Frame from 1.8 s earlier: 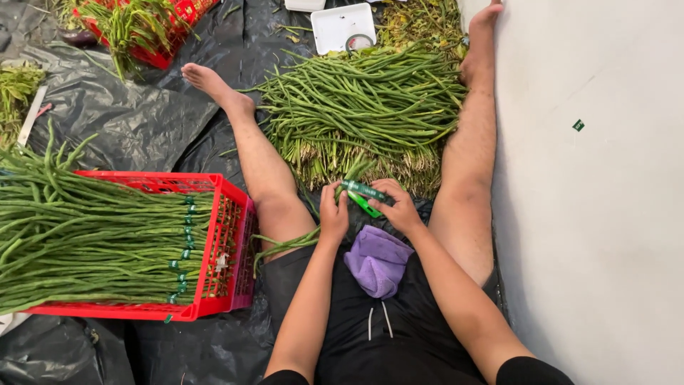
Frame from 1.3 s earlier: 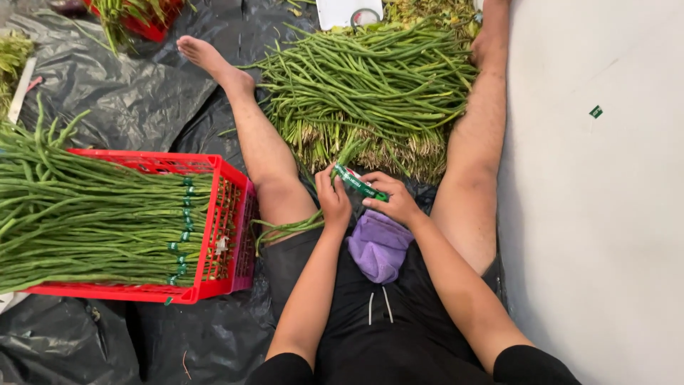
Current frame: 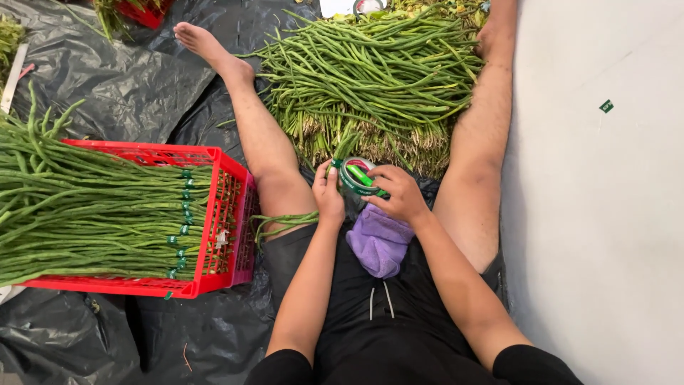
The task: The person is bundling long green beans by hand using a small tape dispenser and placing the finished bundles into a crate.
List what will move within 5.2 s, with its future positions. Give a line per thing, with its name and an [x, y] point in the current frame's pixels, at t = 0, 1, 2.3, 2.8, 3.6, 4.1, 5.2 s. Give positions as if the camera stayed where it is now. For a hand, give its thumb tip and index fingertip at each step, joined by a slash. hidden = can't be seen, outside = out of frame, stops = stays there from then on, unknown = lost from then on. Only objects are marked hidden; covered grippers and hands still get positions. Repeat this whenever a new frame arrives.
roll of green tape: [359, 176] [356, 169] [365, 179] [367, 190] [368, 185] [367, 188] [375, 190]
green utility knife: [366, 180] [369, 187] [378, 171] [390, 177] [406, 168] [382, 177] [380, 176]
left hand: [333, 169]/[336, 159] [325, 164]/[324, 159] [348, 176]/[344, 162] [354, 178]/[351, 164] [353, 179]/[348, 166] [354, 180]/[347, 168] [341, 170]/[349, 164]
right hand: [361, 197]/[376, 188] [377, 194]/[380, 187] [386, 184]/[379, 175] [395, 184]/[404, 175] [411, 176]/[423, 169] [382, 178]/[378, 175] [370, 198]/[377, 192]

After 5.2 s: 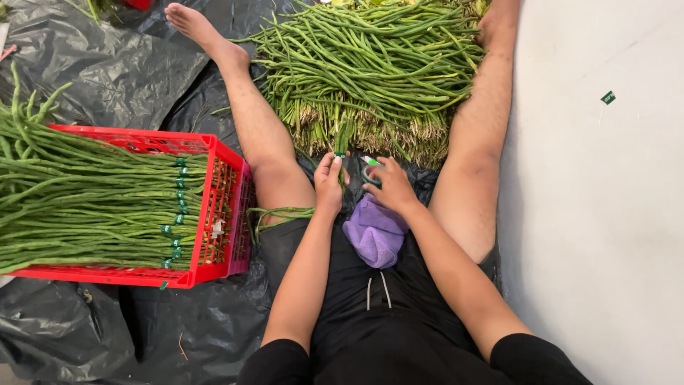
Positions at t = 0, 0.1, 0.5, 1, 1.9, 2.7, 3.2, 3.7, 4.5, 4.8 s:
bundle of long green beans: [310, 213] [310, 212] [323, 210] [333, 205] [371, 192] [142, 215] [23, 202] [64, 195] [92, 199] [95, 200]
green utility knife: [375, 165] [375, 164] [316, 169] stops
left hand: [337, 158]/[344, 152] [338, 158]/[346, 154] [369, 172]/[369, 166] [379, 172]/[376, 168] [363, 201]/[360, 191] [154, 192]/[147, 189] outside unknown
right hand: [365, 187]/[372, 181] [363, 183]/[367, 175] [367, 164]/[362, 161] [377, 164]/[368, 157] [455, 158]/[459, 141] [308, 202]/[289, 178] [154, 204]/[166, 198] [152, 209]/[168, 203] [158, 204]/[165, 197] [163, 202]/[171, 200]

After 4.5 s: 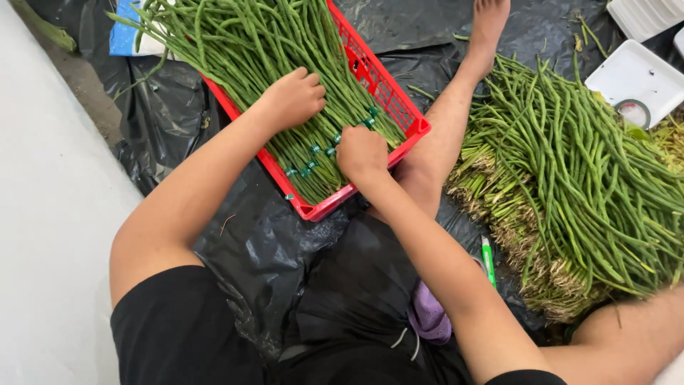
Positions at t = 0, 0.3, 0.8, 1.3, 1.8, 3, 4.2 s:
bundle of long green beans: [312, 96] [312, 98] [310, 91] [294, 77] [290, 74] hidden hidden
left hand: [312, 102]/[310, 101] [313, 100]/[310, 103] [307, 102]/[304, 100] [257, 31]/[255, 25] [219, 1]/outside [304, 83]/[305, 80] [306, 112]/[340, 90]

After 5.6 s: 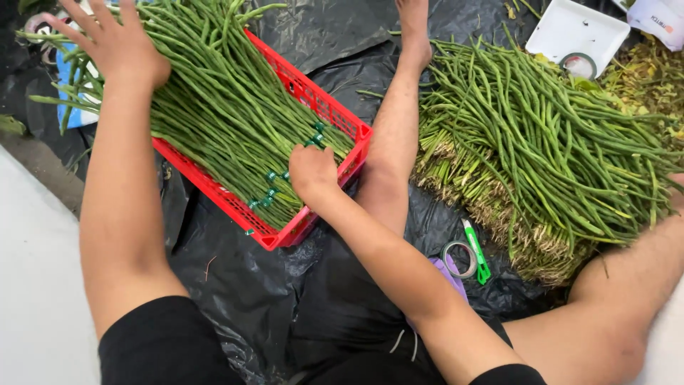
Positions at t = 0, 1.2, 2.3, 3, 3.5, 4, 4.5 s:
single long green bean: hidden hidden [547, 159] [545, 170] [517, 169] [551, 182] [554, 178]
left hand: [142, 61]/outside [326, 153]/[316, 113] [504, 250]/[505, 235] [508, 238]/[510, 226] [506, 215]/[514, 207] [503, 207]/[507, 183] [506, 206]/[506, 181]
right hand: [302, 162]/[304, 161] [502, 226]/[504, 213] [571, 198]/[580, 183] [570, 211]/[570, 211] [543, 229]/[549, 222] [591, 226]/[599, 221] [667, 259]/[669, 248]

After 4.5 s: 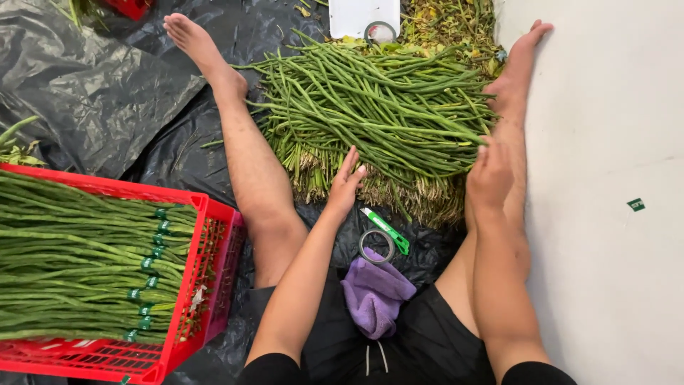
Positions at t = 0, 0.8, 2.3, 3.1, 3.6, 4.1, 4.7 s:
single long green bean: [378, 128] [375, 122] [337, 126] [370, 150] [375, 169] [380, 213] [387, 187]
single long green bean: hidden hidden [498, 123] [485, 130] stops
left hand: [363, 169]/[353, 147] [378, 186]/[376, 159] [347, 181]/[358, 181] [402, 207]/[410, 199] [407, 240]/[423, 235] [388, 301]/[414, 287] [356, 240]/[376, 229]
right hand: [481, 147]/[478, 137] [378, 190]/[377, 176] [461, 122]/[469, 111] [394, 177]/[385, 172] [387, 168]/[382, 154] [383, 168]/[385, 158] [394, 198]/[387, 197]

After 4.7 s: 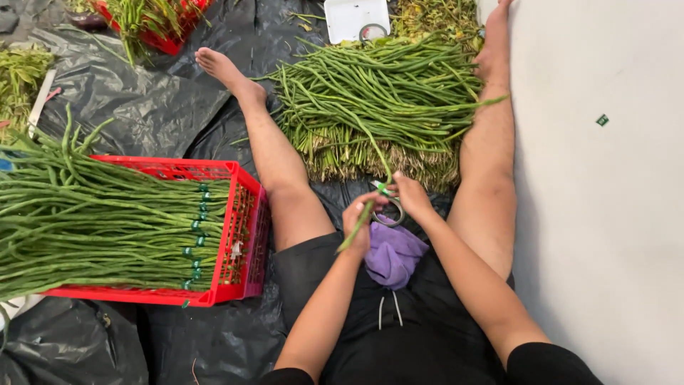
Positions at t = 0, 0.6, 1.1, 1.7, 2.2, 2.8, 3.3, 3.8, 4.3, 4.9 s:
purple cloth: [393, 255] [381, 265] [394, 245] [419, 234] [421, 237] [408, 242] [402, 238] stops
single long green bean: [385, 166] [366, 179] [395, 176] [420, 169] [431, 163] [420, 161] [416, 164] [418, 163] [419, 162] [413, 158]
left hand: [361, 204]/[378, 196] [350, 200]/[346, 182] [386, 204]/[383, 180] [416, 192]/[420, 175] [418, 196]/[422, 182] [400, 208]/[398, 198] [393, 200]/[391, 201] [389, 203]/[389, 202] [389, 202]/[389, 201] [379, 198]/[384, 197]
right hand: [394, 177]/[390, 182] [376, 243]/[377, 238] [390, 204]/[393, 199] [420, 191]/[420, 188] [421, 189]/[418, 184] [398, 195]/[397, 190] [408, 189]/[401, 187] [413, 186]/[401, 189] [393, 199]/[395, 195] [392, 203]/[395, 195]

